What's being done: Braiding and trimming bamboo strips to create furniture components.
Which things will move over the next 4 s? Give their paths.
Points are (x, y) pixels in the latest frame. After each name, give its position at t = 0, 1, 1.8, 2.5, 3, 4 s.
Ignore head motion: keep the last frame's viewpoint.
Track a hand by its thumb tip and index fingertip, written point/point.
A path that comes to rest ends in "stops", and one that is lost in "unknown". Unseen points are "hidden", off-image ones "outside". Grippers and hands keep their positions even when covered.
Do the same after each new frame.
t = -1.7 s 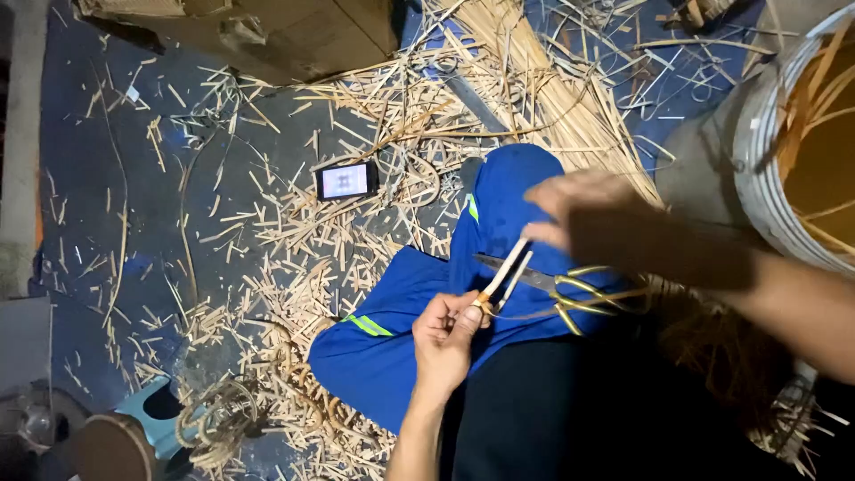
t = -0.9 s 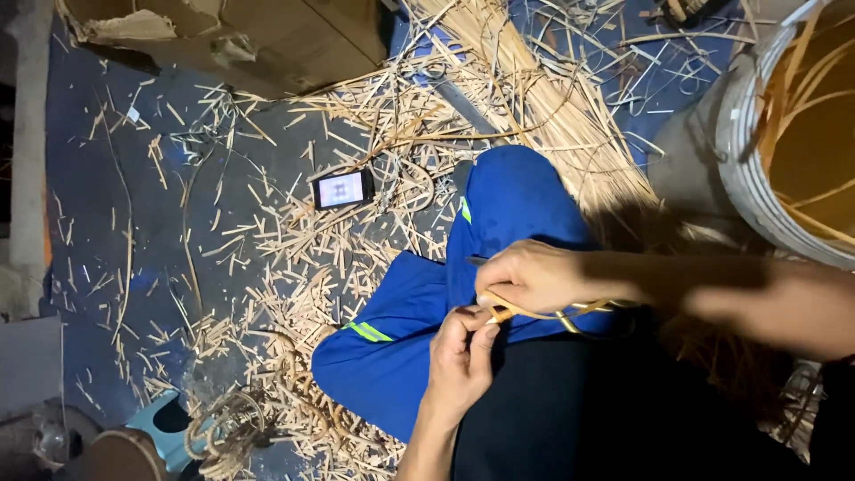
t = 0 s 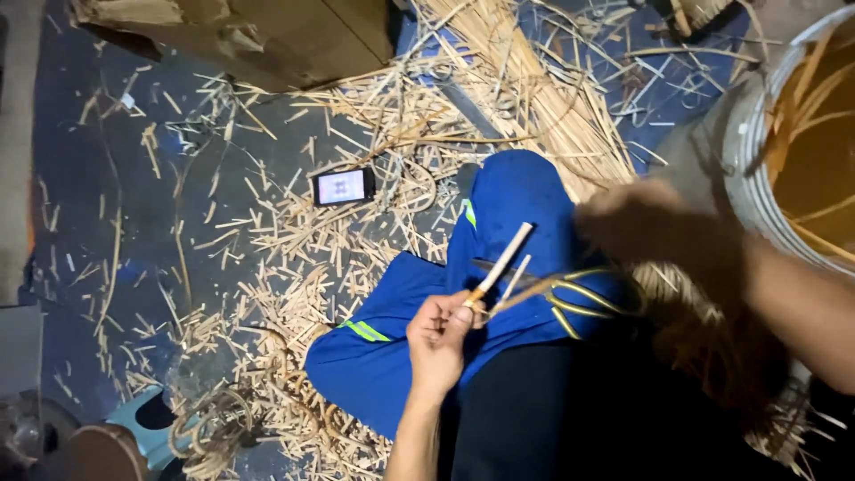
U-shaped bamboo rod: (476, 299) (487, 319) (486, 317) (484, 300) (476, 304) (491, 307)
thin orange bamboo strip: (532, 289) (508, 348) (462, 295) (499, 286) (533, 335) (451, 296)
left hand: (466, 307)/(470, 298) (498, 325)/(496, 329) (497, 320)/(489, 310) (476, 307)/(478, 298) (472, 310)/(474, 300) (491, 314)/(489, 311)
right hand: (604, 245)/(600, 235) (502, 320)/(506, 307) (493, 300)/(493, 295) (518, 297)/(502, 271) (640, 231)/(647, 226) (479, 291)/(491, 288)

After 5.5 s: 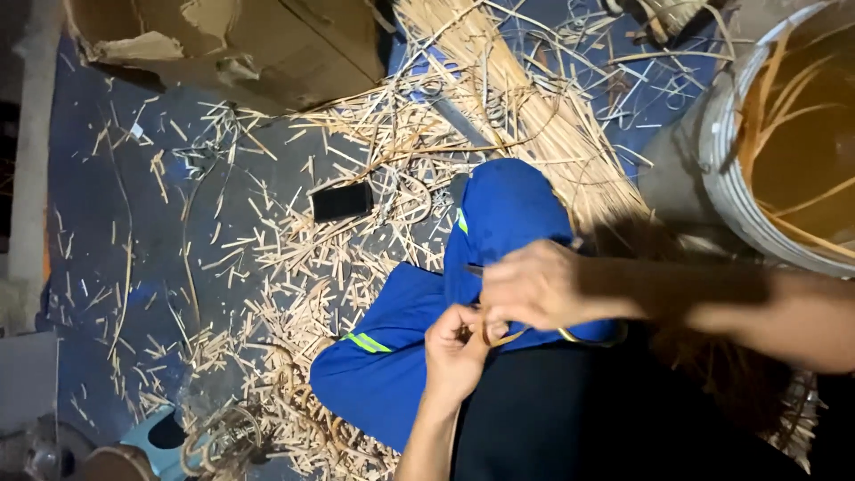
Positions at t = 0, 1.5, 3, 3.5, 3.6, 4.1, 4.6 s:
U-shaped bamboo rod: (484, 325) (477, 297) (136, 467) (220, 398) (234, 386) (296, 335) (439, 337)
thin orange bamboo strip: (506, 338) (467, 294) (474, 201) (404, 274) (393, 286) (343, 337) (454, 347)
left hand: (493, 321)/(488, 325) (466, 306)/(467, 298) (182, 450)/(175, 448) unknown
right hand: (500, 323)/(502, 310) (513, 307)/(495, 284) outside unknown

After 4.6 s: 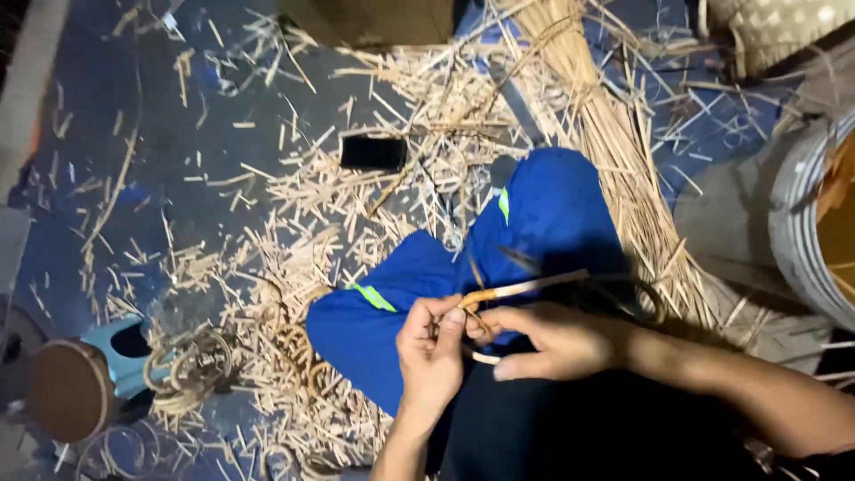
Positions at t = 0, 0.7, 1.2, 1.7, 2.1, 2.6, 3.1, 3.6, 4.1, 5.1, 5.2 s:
U-shaped bamboo rod: (462, 307) (456, 335) (448, 342) (432, 347) (459, 332) (466, 330) (441, 295) (481, 322) (484, 327) (484, 307) (484, 306)
thin orange bamboo strip: (478, 321) (553, 319) (566, 258) (535, 293) (505, 340) (485, 345) (479, 310) (506, 358) (494, 331) (496, 319) (496, 318)
left hand: (454, 313)/(457, 307) (449, 340)/(453, 331) (446, 346)/(450, 337) (429, 353)/(432, 344) (454, 331)/(458, 321) (462, 332)/(464, 326) (437, 301)/(438, 295) (474, 320)/(476, 315) (478, 327)/(479, 321) (482, 312)/(480, 306) (482, 313)/(480, 306)
right hand: (504, 364)/(482, 325) (698, 304)/(687, 293) (683, 202)/(679, 180) (655, 235)/(646, 225) (518, 365)/(502, 322) (501, 361)/(503, 359) (514, 325)/(512, 315) (533, 389)/(540, 400) (536, 360)/(513, 336) (524, 356)/(507, 332) (524, 357)/(507, 332)

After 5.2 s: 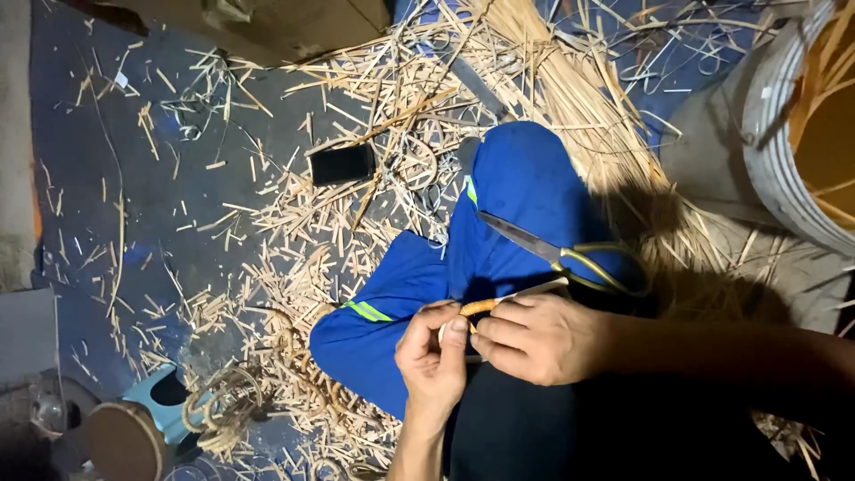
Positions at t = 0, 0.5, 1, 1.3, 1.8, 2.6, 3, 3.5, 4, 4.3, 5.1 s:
U-shaped bamboo rod: (461, 313) (457, 319) (467, 310) (475, 333) (488, 333) (454, 315) (462, 319) (474, 332) (471, 337) (475, 336) (472, 358)
thin orange bamboo strip: (472, 325) (471, 325) (472, 318) (530, 338) (534, 326) (535, 329) (465, 314) (436, 316) (431, 321) (423, 322) (439, 348)
left hand: (460, 320)/(457, 313) (450, 318)/(455, 312) (460, 307)/(465, 303) (477, 325)/(480, 325) (487, 342)/(487, 341) (448, 316)/(456, 305) (457, 319)/(464, 307) (477, 338)/(476, 331) (476, 335)/(468, 331) (478, 335)/(466, 334) (485, 346)/(472, 347)
right hand: (503, 360)/(480, 339) (504, 357)/(483, 341) (497, 361)/(479, 344) (486, 332)/(474, 321) (485, 317)/(489, 312) (599, 222)/(593, 245) (505, 341)/(489, 324) (461, 318)/(475, 312) (458, 323)/(475, 315) (454, 329)/(468, 313) (468, 351)/(482, 333)

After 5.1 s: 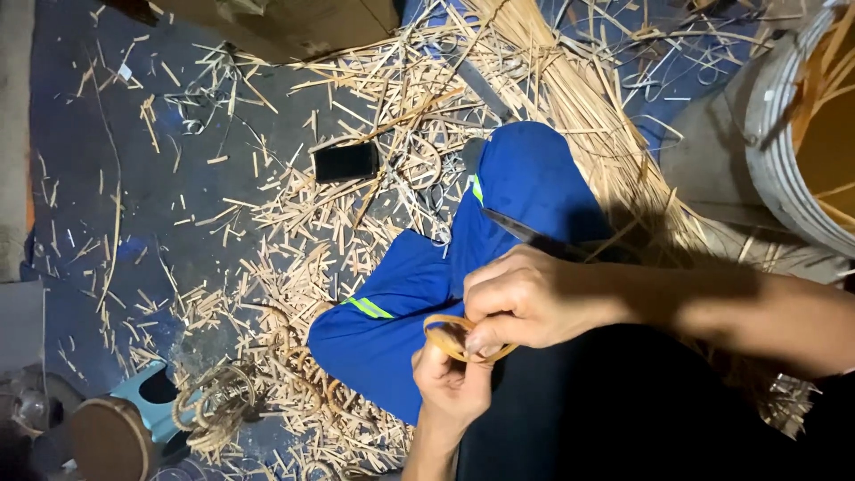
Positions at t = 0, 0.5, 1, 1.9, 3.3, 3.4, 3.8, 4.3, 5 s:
U-shaped bamboo rod: (474, 350) (488, 325) (449, 329) (467, 348) (422, 292) (421, 286) (431, 302) (442, 297) (442, 283)
thin orange bamboo strip: (442, 339) (463, 306) (502, 318) (477, 340) (433, 324) (431, 318) (447, 314) (435, 305) (460, 297)
left hand: (487, 339)/(475, 339) (479, 328)/(474, 321) (446, 331)/(447, 323) (456, 373)/(458, 358) (414, 325)/(410, 309) (405, 317)/(403, 301) (407, 323)/(413, 312) (437, 313)/(440, 305) (437, 294)/(428, 281)
right hand: (472, 342)/(485, 325) (465, 299)/(484, 316) (621, 234)/(616, 230) (491, 390)/(471, 383) (462, 338)/(464, 347) (458, 335)/(458, 342) (477, 310)/(477, 314) (469, 334)/(457, 313) (492, 313)/(487, 320)

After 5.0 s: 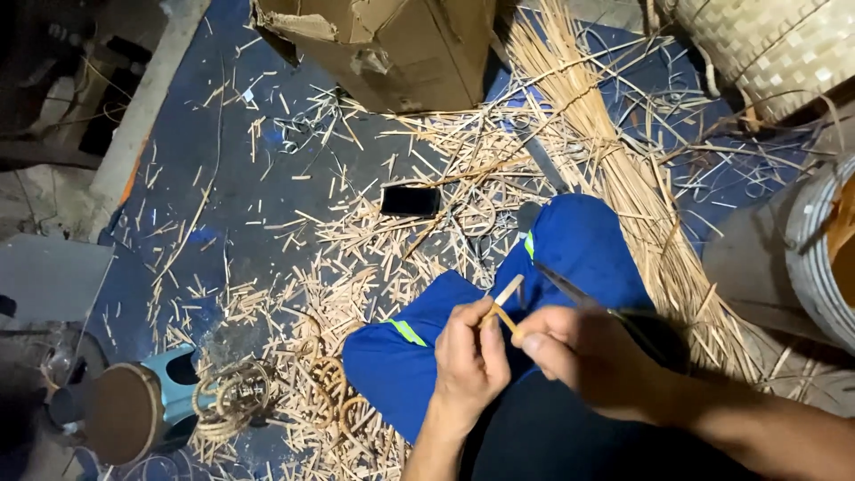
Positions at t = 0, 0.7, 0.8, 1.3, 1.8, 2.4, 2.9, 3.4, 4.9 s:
U-shaped bamboo rod: (494, 305) (480, 296) (480, 298) (492, 300) (472, 296) (507, 335) (492, 296) (484, 310) (475, 333)
thin orange bamboo strip: (506, 322) (491, 322) (495, 317) (492, 315) (482, 331) (496, 331) (498, 327) (470, 321) (465, 340)
left hand: (487, 314)/(483, 300) (456, 313)/(459, 300) (458, 313)/(462, 300) (475, 313)/(479, 303) (446, 319)/(450, 303) (490, 344)/(494, 336) (471, 314)/(476, 300) (458, 328)/(463, 319) (468, 340)/(470, 329)
right hand: (533, 342)/(525, 351) (522, 332)/(512, 343) (529, 330)/(516, 338) (517, 344)/(514, 333) (511, 355)/(505, 361) (500, 321)/(496, 306) (525, 357)/(514, 353) (500, 306)/(490, 303) (507, 375)/(490, 361)

